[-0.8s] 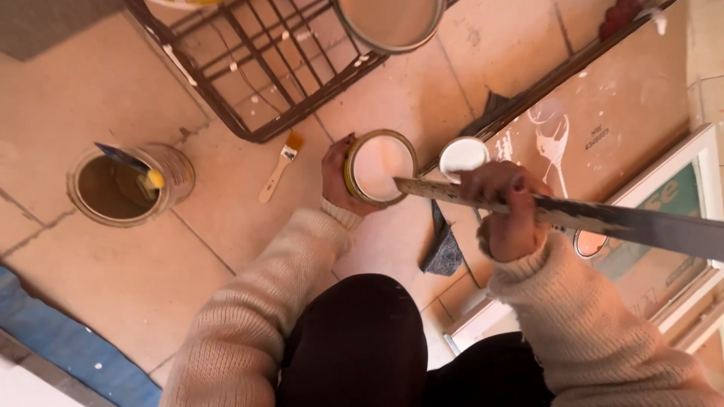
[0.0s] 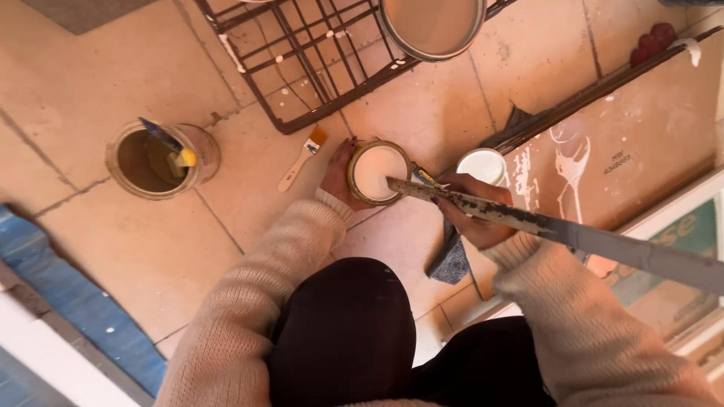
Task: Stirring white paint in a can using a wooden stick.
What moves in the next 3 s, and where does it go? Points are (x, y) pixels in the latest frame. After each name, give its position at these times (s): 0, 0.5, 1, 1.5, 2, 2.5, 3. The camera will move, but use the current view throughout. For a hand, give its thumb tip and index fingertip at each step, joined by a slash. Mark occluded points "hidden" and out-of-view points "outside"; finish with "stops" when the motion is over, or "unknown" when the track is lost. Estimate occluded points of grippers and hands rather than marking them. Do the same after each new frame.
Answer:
long paint-stained stirring stick: (554, 230) (545, 246) (540, 210) (540, 194) (543, 209) (537, 239) (538, 207)
left hand: (393, 195)/(365, 142) (384, 198)/(359, 141) (378, 199)/(357, 142) (379, 200)/(356, 144) (379, 200)/(358, 142) (377, 198)/(357, 142) (376, 194)/(355, 139)
right hand: (435, 199)/(440, 181) (424, 187)/(418, 176) (410, 187)/(400, 179) (417, 194)/(403, 192) (422, 183)/(407, 178) (416, 186)/(412, 178) (408, 175)/(400, 168)

